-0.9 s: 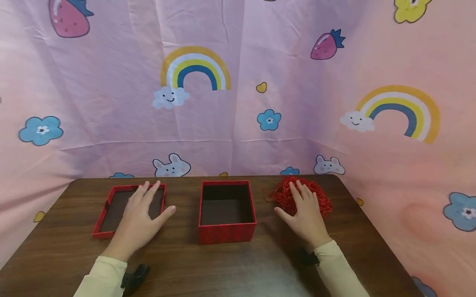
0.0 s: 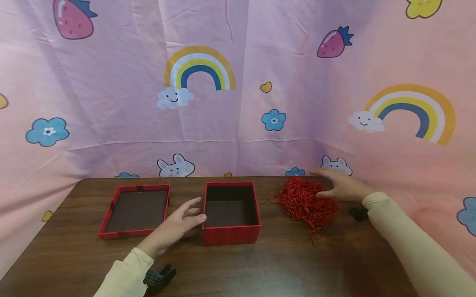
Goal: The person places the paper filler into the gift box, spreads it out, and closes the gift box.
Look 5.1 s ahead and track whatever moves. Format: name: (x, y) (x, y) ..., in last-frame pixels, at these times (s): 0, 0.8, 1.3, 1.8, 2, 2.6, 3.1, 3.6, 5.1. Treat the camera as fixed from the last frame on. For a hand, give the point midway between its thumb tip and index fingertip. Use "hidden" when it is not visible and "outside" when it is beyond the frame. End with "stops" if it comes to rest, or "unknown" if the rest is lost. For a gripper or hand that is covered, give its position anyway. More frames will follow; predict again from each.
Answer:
clump of red shredded paper: (307, 199) (307, 199) (306, 200) (307, 203) (307, 203) (307, 193) (311, 183) (316, 170) (325, 132)
right hand: (304, 184) (303, 201) (299, 195) (294, 201) (295, 197) (303, 179) (307, 168) (313, 154) (320, 110)

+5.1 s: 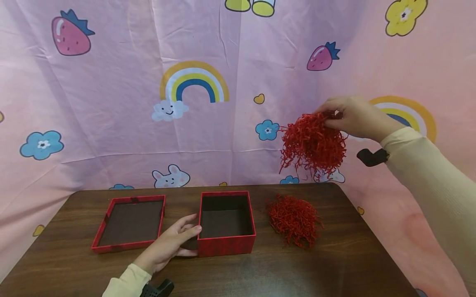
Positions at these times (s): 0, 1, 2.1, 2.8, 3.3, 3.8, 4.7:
clump of red shredded paper: (314, 143) (286, 158) (229, 178) (228, 202) (227, 215) (226, 222) (215, 225)
right hand: (311, 120) (281, 137) (222, 157) (219, 184) (217, 202) (220, 208) (208, 231)

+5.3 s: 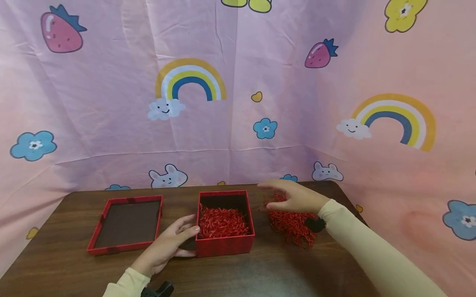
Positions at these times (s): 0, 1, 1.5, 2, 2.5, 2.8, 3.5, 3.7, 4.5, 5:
clump of red shredded paper: (292, 222) (288, 218) (288, 217) (287, 215) (290, 211) (294, 208) (294, 201) (294, 200) (287, 195) (278, 187)
right hand: (254, 197) (284, 213) (285, 214) (284, 209) (287, 205) (289, 203) (290, 195) (289, 193) (284, 189) (274, 181)

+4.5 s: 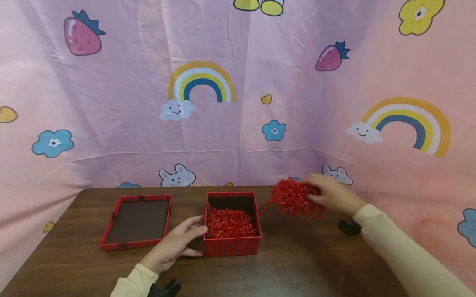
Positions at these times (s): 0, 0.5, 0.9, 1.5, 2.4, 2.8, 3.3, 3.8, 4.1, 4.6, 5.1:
clump of red shredded paper: (296, 197) (286, 189) (264, 191) (236, 206) (226, 221) (229, 220) (221, 223) (221, 222) (227, 221) (221, 224) (229, 222)
right hand: (292, 192) (282, 183) (260, 183) (233, 195) (222, 224) (222, 214) (215, 233) (215, 231) (212, 216) (206, 228) (228, 223)

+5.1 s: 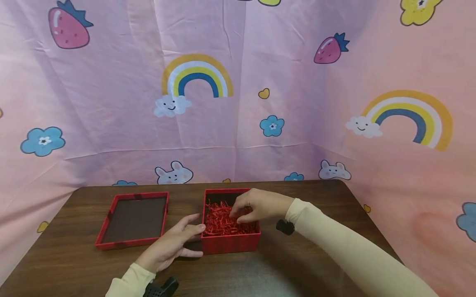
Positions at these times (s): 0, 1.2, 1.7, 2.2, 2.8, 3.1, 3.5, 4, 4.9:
left hand: (194, 218) (194, 218) (196, 216) (196, 215) (196, 215) (194, 212) (192, 212) (194, 210) (103, 212)
right hand: (226, 221) (240, 198) (247, 198) (245, 202) stops

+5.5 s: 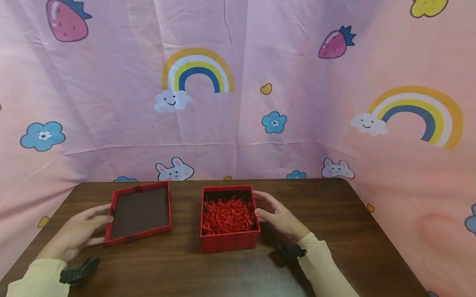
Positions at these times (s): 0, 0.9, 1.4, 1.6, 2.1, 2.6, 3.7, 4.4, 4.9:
red gift box lid with ribbon bow: (140, 212) (170, 173) (211, 175) (219, 175) (226, 172) (232, 173) (229, 203) (230, 209) (229, 210)
left hand: (105, 210) (136, 177) (174, 171) (183, 171) (191, 175) (194, 181) (195, 210) (199, 217) (196, 217)
right hand: (245, 201) (253, 197) (241, 181) (240, 178) (247, 173) (250, 176) (245, 207) (245, 214) (246, 213)

